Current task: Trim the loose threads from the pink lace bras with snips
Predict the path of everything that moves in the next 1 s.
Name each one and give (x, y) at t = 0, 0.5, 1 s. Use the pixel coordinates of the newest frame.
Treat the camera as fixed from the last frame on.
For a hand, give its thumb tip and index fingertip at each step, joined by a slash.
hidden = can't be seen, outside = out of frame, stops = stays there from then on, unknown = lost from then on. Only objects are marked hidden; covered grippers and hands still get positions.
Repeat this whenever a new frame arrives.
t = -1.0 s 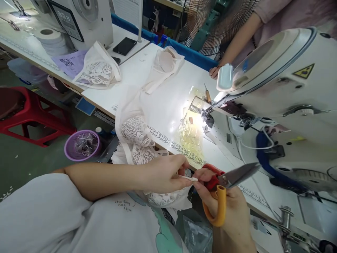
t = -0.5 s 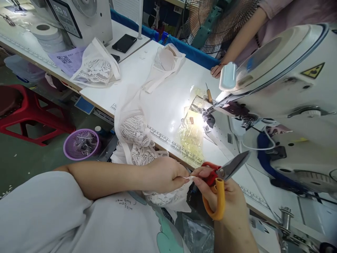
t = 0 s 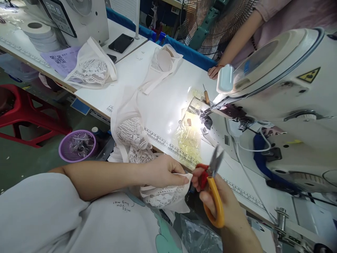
red and orange scissors: (210, 177) (196, 199) (196, 200)
left hand: (191, 182)/(170, 181) (185, 179)/(177, 183) (185, 180)/(179, 183)
right hand: (199, 190)/(194, 176) (208, 223)/(192, 212) (194, 211)/(197, 215)

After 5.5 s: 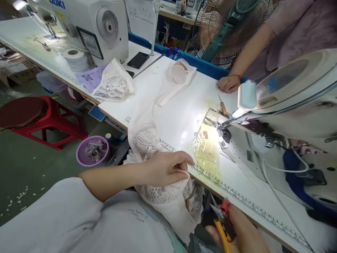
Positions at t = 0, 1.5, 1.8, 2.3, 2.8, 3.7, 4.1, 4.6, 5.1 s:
red and orange scissors: (222, 221) (206, 190) (207, 198) (210, 200) (214, 201) (206, 220) (221, 223) (222, 232) (226, 233)
pink lace bra: (166, 197) (163, 196) (163, 197) (167, 200) (167, 190) (163, 182) (169, 184) (163, 173) (170, 175)
left hand: (187, 176)/(193, 168) (185, 182)/(183, 181) (185, 183)/(187, 184) (187, 184)/(189, 187) (184, 174)/(183, 176) (157, 143)/(152, 141) (152, 142)/(150, 137) (211, 228)/(203, 218) (212, 223)/(209, 221)
right hand: (207, 223)/(217, 217) (184, 185)/(187, 187) (196, 209)/(213, 206) (203, 207)/(227, 217) (193, 204)/(202, 199) (199, 211)/(197, 211) (206, 214)/(205, 219) (206, 222)/(208, 227) (209, 220)/(210, 219)

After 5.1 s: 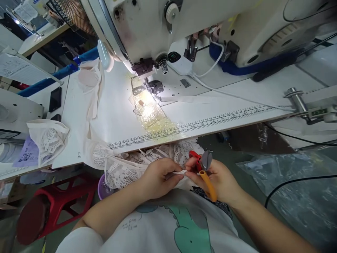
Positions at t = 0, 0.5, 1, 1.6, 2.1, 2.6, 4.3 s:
red and orange scissors: (203, 170) (202, 175) (198, 175) (196, 173) (192, 168) (197, 177) (196, 201)
pink lace bra: (129, 174) (126, 175) (123, 175) (122, 175) (124, 175) (124, 179) (137, 207)
left hand: (183, 176)/(183, 175) (175, 170)/(178, 173) (172, 166)/(173, 171) (170, 163)/(172, 167) (164, 159)/(165, 165) (170, 166)/(172, 153) (112, 223)/(118, 204)
right hand: (185, 174)/(188, 170) (194, 189)/(200, 175) (192, 191)/(200, 178) (191, 184)/(206, 183) (179, 181)/(192, 175) (210, 181)/(209, 185) (181, 209)/(185, 202)

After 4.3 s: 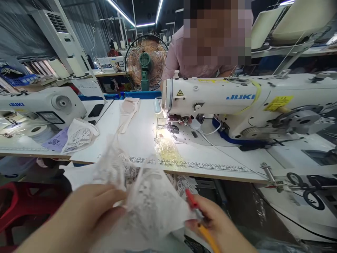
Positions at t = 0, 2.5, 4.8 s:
red and orange scissors: (199, 216) (167, 175) (151, 185)
pink lace bra: (150, 207) (161, 203) hidden
pink lace bra: (112, 167) (107, 156) (124, 174)
left hand: (131, 210)/(137, 198) (110, 124)/(113, 123) (108, 163)/(111, 157)
right hand: (186, 220)/(189, 217) (159, 182)/(159, 160) (155, 188)/(158, 185)

